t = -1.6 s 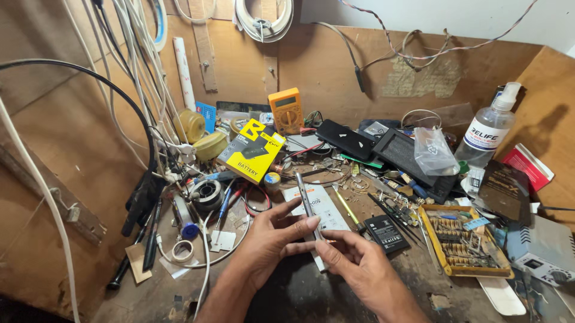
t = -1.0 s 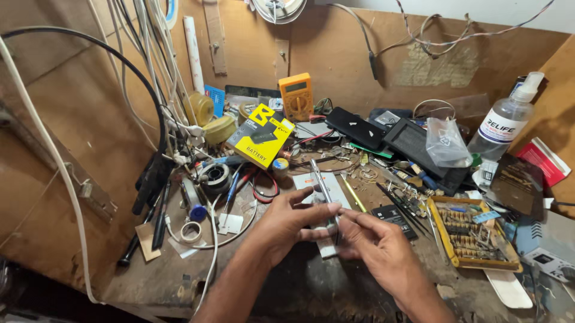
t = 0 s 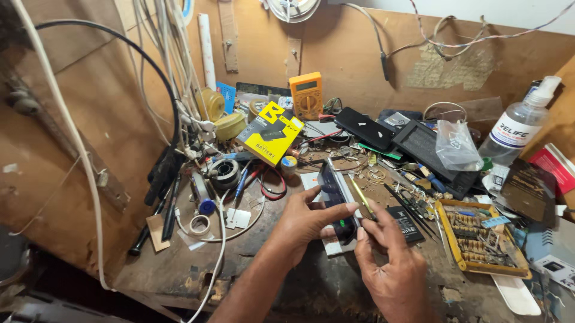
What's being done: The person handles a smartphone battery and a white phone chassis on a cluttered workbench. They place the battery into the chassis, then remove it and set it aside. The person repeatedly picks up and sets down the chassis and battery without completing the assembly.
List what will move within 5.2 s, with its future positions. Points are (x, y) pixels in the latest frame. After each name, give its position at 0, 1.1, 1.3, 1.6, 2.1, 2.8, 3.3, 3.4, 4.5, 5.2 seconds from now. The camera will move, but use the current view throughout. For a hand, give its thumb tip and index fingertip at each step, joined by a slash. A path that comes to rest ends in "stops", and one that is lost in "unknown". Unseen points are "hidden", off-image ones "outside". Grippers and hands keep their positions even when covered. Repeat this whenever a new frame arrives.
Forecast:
black smartphone body: (333, 197) (331, 196) (334, 195) (335, 190) (334, 194) (331, 197) (318, 201) (318, 201) (292, 207) (303, 213)
white phone back cover: (344, 196) (346, 192) (346, 192) (343, 189) (343, 193) (349, 200) (354, 202) (353, 203) (373, 209) (369, 216)
left hand: (352, 208)/(341, 193) (354, 220)/(340, 190) (352, 221)/(329, 188) (349, 222)/(343, 183) (347, 226)/(348, 190) (339, 230)/(337, 186) (326, 233)/(325, 187) (326, 234)/(326, 189) (297, 208)/(301, 198) (306, 214)/(307, 195)
right hand: (360, 235)/(373, 204) (360, 232)/(382, 195) (364, 222)/(363, 202) (364, 213)/(344, 203) (355, 209)/(342, 197) (372, 206)/(348, 206) (377, 204)/(352, 212) (378, 204)/(353, 211) (403, 208)/(368, 212) (400, 215)/(363, 220)

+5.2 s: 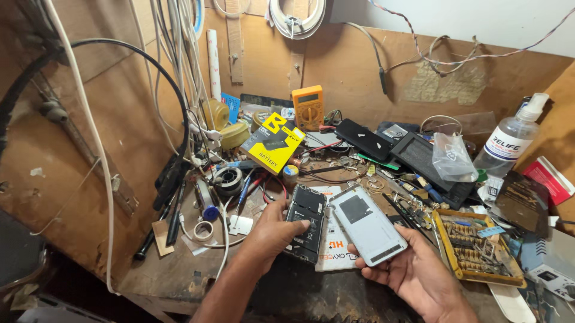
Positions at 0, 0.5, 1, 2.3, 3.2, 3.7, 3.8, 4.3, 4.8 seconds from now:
black smartphone body: (305, 223) (308, 224) (310, 224) (320, 217) stops
white phone back cover: (368, 226) (371, 227) (372, 227) (429, 222) (381, 229) (370, 232) (369, 233) stops
left hand: (306, 223)/(307, 205) (310, 224)/(308, 210) (312, 225)/(312, 206) (319, 216)/(305, 204) (334, 214)/(322, 198) (316, 220)/(319, 203) (315, 215)/(319, 205) (333, 220)/(326, 214) (328, 218)/(324, 216)
right hand: (399, 226)/(363, 231) (403, 230)/(369, 232) (405, 231)/(371, 233) (464, 228)/(426, 223) (416, 233)/(380, 230) (407, 233)/(371, 237) (405, 231)/(370, 238) (401, 233)/(370, 241) (399, 233)/(369, 242)

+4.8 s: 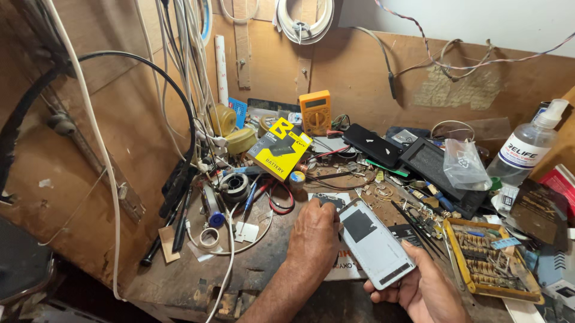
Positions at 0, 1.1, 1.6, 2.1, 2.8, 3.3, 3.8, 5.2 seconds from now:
black smartphone body: (330, 202) (330, 202) (330, 202) (330, 202) (330, 202) (330, 202) (333, 231) (294, 219)
white phone back cover: (376, 243) (432, 227) (432, 225) (423, 228) stops
left hand: (336, 224)/(332, 221) (317, 201)/(315, 202) (326, 204)/(331, 199) (331, 216)/(339, 209) (335, 228)/(328, 206) (331, 232)/(320, 203) (349, 247)/(308, 208) (308, 232)/(261, 192)
right hand: (409, 241)/(378, 249) (477, 229)/(432, 228) (460, 239)/(447, 234) (444, 248)/(454, 241) (366, 238)/(362, 229) (344, 231)/(345, 227) (364, 215)/(363, 216) (355, 247)/(350, 249)

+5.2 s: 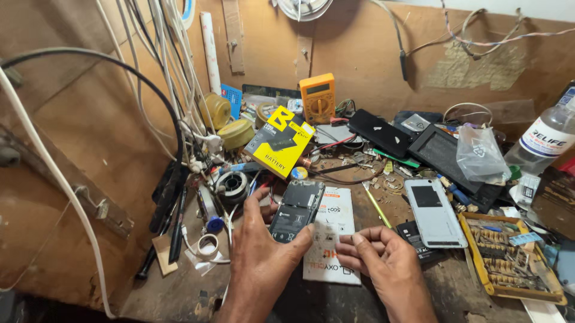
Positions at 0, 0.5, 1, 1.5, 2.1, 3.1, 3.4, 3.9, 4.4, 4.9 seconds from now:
black smartphone body: (296, 212) (337, 219) (333, 216) (335, 216) (329, 216) (330, 218) (331, 217) (331, 218) (329, 219) (332, 214)
flat white Oxycell package: (331, 233) (329, 231) (346, 232) stops
left hand: (313, 226)/(261, 185) (347, 236)/(308, 194) (341, 238)/(311, 197) (350, 246)/(316, 198) (348, 237)/(315, 199) (349, 239)/(317, 200) (350, 238)/(317, 199) (349, 239)/(317, 200) (348, 239)/(316, 200) (346, 235)/(311, 192)
right hand: (361, 237)/(356, 238) (367, 255)/(362, 253) (385, 233)/(381, 236) (364, 218)/(363, 222) (345, 190)/(348, 193) (345, 191)/(348, 194) (348, 186)/(350, 191) (344, 185)/(349, 193) (342, 187)/(349, 194) (372, 224)/(371, 232)

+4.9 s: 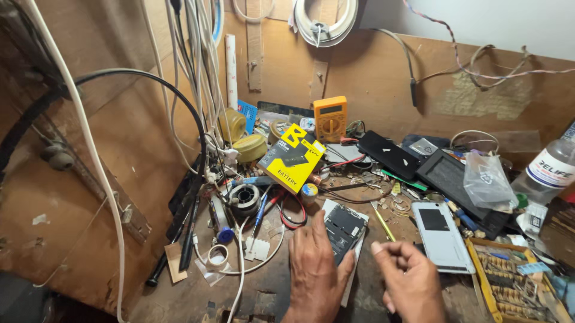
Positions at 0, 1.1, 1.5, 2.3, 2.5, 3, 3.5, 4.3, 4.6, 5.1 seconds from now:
black smartphone body: (341, 233) (286, 211) (291, 212) (331, 223) (331, 223) (332, 227) (333, 228) (324, 234) stops
white phone back cover: (442, 237) (442, 237) (442, 237) (442, 237) (442, 237) (445, 235) (452, 235) (397, 282) (401, 285) (398, 287)
flat white Oxycell package: (353, 254) (378, 227) (422, 213) (343, 241) (305, 260) stops
left hand: (352, 255)/(319, 210) (299, 227)/(261, 188) (304, 228)/(265, 191) (342, 237)/(318, 201) (339, 242)/(317, 205) (341, 249)/(315, 208) (343, 249)/(320, 212) (373, 269)/(368, 256) (374, 272)/(369, 258) (375, 275)/(367, 253)
right hand: (378, 245)/(376, 254) (386, 222)/(399, 229) (425, 215)/(438, 220) (363, 262)/(373, 250) (426, 259)/(432, 253) (451, 244)/(465, 245) (470, 241)/(480, 249) (402, 276)/(411, 287) (424, 271)/(430, 277) (410, 275)/(446, 267)

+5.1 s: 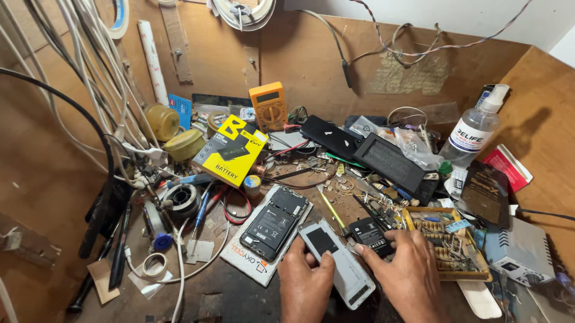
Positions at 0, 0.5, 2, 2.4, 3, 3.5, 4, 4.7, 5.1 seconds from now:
white phone back cover: (337, 265) (335, 265) (323, 272) (324, 272) (325, 271) (323, 271) (320, 267) stops
black phone battery: (371, 238) (371, 232) (413, 226) stops
yellow-green screwdriver: (333, 211) (333, 211) (333, 211) (333, 211) (333, 211) (333, 211) (335, 207) (366, 251) (370, 237)
left hand: (328, 255)/(320, 236) (329, 253)/(321, 231) (314, 258)/(293, 229) (314, 261)/(297, 232) (313, 257)/(295, 232) (312, 259)/(295, 227) (311, 257)/(293, 224) (312, 260)/(293, 230) (313, 261)/(292, 231)
right hand: (360, 249)/(391, 237) (367, 238)/(392, 231) (369, 235)/(370, 232) (405, 238)/(399, 229) (386, 256)/(389, 252) (379, 245)/(384, 241) (344, 218)/(354, 223) (385, 247)/(395, 253) (373, 248)/(384, 251)

